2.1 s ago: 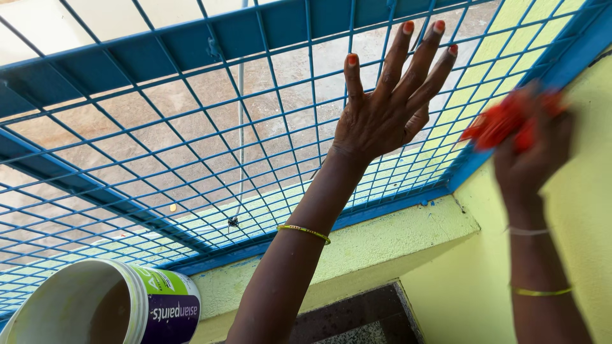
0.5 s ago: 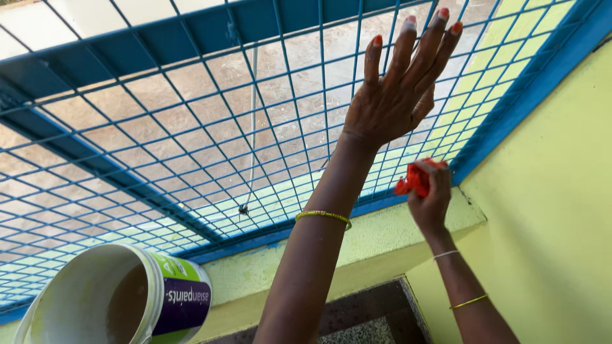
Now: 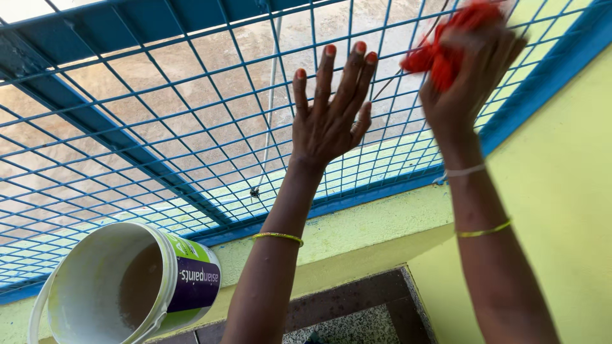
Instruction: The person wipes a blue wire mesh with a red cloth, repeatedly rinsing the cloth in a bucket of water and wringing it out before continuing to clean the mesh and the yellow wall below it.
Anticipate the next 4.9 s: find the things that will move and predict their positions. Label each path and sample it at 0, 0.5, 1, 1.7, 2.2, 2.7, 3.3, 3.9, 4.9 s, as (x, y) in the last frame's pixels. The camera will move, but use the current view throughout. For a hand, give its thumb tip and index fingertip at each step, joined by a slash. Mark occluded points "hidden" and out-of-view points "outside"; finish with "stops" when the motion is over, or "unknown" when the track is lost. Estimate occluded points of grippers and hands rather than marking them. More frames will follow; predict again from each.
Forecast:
red cloth: (449, 46) (417, 131) (400, 111) (373, 157) (358, 183) (358, 30) (347, 153) (326, 178) (309, 197)
left hand: (362, 97)/(368, 59) (367, 100)/(379, 63) (367, 103)/(377, 63) (329, 123)/(328, 97) (320, 137)/(331, 107) (293, 140)/(292, 112) (300, 146)/(294, 118) (301, 152)/(297, 122) (264, 161)/(250, 136)
right hand: (432, 58)/(450, 42) (413, 131)/(422, 122) (382, 120)/(387, 117) unknown

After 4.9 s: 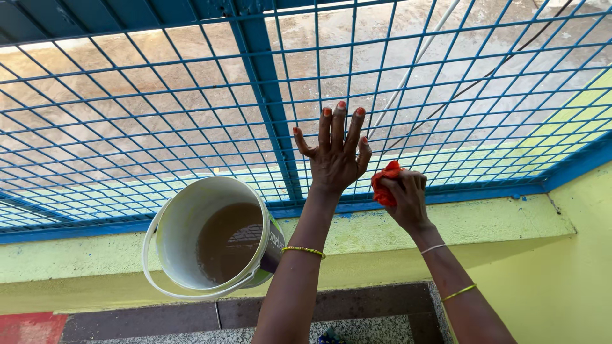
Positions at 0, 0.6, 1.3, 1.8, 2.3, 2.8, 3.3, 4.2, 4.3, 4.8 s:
red cloth: (385, 183) (382, 111) (358, 44) (354, 172) (298, 70) (328, 165) (396, 154) (329, 181) (361, 176) (337, 190)
left hand: (363, 138)/(362, 110) (364, 141)/(360, 112) (309, 125)/(289, 102) (320, 140)/(298, 116) (315, 142)/(260, 131) (319, 168)/(270, 143) (325, 166)/(269, 149) (286, 169)/(276, 155) (290, 168)/(276, 151) (299, 172)/(275, 151)
right hand: (373, 195)/(378, 178) (367, 118)/(374, 106) (363, 34)/(367, 21) (336, 179)/(337, 175) (282, 93)/(281, 76) (318, 169)/(318, 164) (389, 156)/(384, 155) (325, 200)/(316, 184) (359, 191)/(346, 175) (330, 198)/(340, 193)

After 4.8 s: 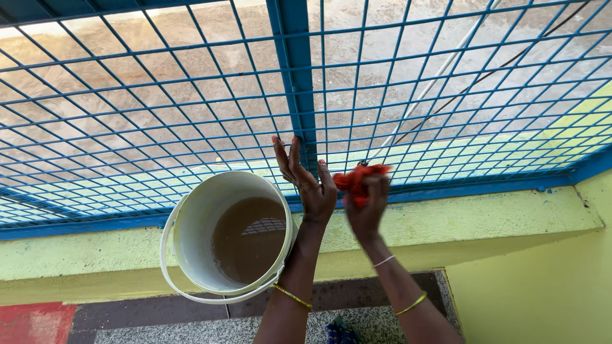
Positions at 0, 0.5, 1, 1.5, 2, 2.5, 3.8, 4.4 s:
red cloth: (358, 181) (347, 188) (382, 192) (356, 190) (389, 194) (420, 197) (513, 128) (473, 172)
left hand: (319, 162)/(294, 140) (323, 163)/(296, 142) (327, 166)/(295, 149) (329, 162)/(298, 142) (344, 166)/(313, 150) (347, 160)/(315, 143) (471, 118)/(501, 86) (474, 118)/(504, 87)
right hand: (349, 190)/(361, 184) (350, 199)/(350, 191) (377, 196)/(384, 185) (360, 205)/(356, 200) (335, 217)/(332, 209) (426, 203)/(425, 196) (504, 142)/(516, 125) (478, 163)/(488, 150)

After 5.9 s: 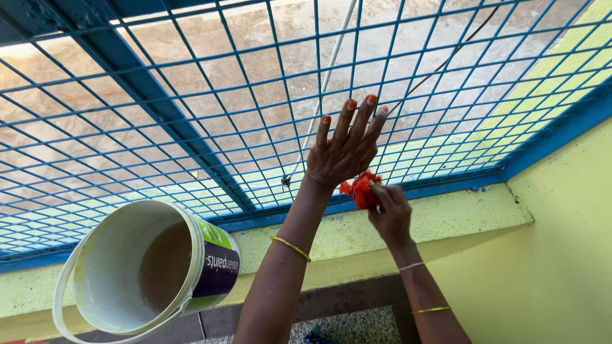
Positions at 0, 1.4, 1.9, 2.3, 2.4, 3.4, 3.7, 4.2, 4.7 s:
red cloth: (361, 189) (392, 206) (409, 197) (518, 190) (519, 167) (420, 195) (412, 186) (430, 171) (401, 177)
left hand: (367, 135)/(386, 106) (395, 204)/(414, 175) (391, 226)/(397, 201) (391, 226)/(401, 202) (391, 225)/(401, 202) (387, 225)/(395, 202) stops
right hand: (368, 197)/(370, 183) (387, 208)/(392, 195) (407, 204)/(417, 191) (504, 185)/(524, 181) (511, 164)/(531, 163) (413, 192)/(426, 183) (419, 168)/(425, 162) (426, 171)/(433, 155) (399, 173)/(405, 154)

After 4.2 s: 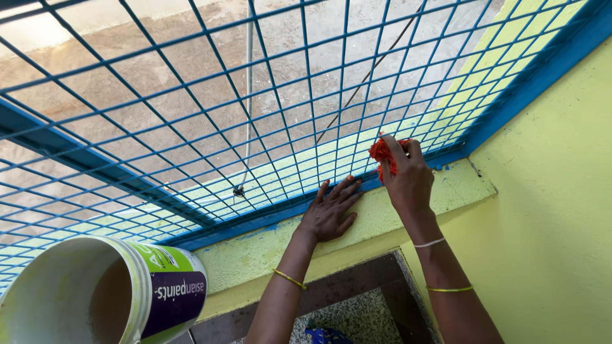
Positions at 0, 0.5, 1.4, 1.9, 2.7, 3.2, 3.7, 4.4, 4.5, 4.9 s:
red cloth: (385, 156) (359, 166) (362, 160) (355, 172) (441, 155) (387, 180) (457, 147) (472, 139) (495, 133) (479, 118)
left hand: (354, 214)/(361, 191) (355, 215)/(358, 190) (353, 211)/(360, 185) (352, 213)/(357, 196) (348, 214)/(354, 199) (388, 127)/(407, 103) (401, 149)/(410, 105) (392, 144)/(403, 111) (387, 142)/(401, 112) (384, 132)/(402, 110)
right hand: (382, 156)/(387, 138) (356, 162)/(359, 141) (360, 168)/(363, 150) (353, 174)/(352, 154) (424, 157)/(434, 151) (386, 190)/(384, 178) (436, 146)/(453, 137) (463, 145)/(468, 130) (477, 133)/(488, 123) (460, 123)/(477, 114)

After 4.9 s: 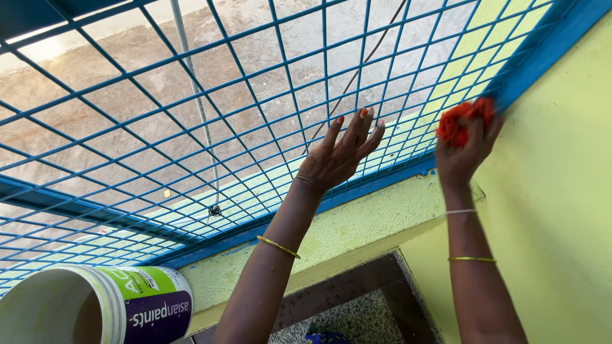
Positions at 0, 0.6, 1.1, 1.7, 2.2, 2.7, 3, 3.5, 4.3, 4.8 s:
red cloth: (464, 121) (561, 25) (414, 164) (470, 68) (399, 167) (408, 137) (401, 169) (534, 69) (406, 173) (379, 184)
left hand: (367, 142)/(383, 120) (365, 142)/(380, 120) (368, 138)/(381, 116) (368, 137)/(381, 116) (372, 141)/(382, 119) (377, 142)/(387, 121) (375, 140)/(389, 122) (377, 147)/(385, 117) (374, 151)/(384, 122) (310, 220)/(321, 185)
right hand: (445, 127)/(461, 118) (521, 33)/(557, 27) (403, 173)/(415, 158) (449, 79)/(460, 84) (391, 163)/(404, 159) (388, 136)/(397, 136) (393, 177)/(400, 172) (490, 87)/(513, 70) (393, 188)/(404, 184) (367, 204)/(375, 195)

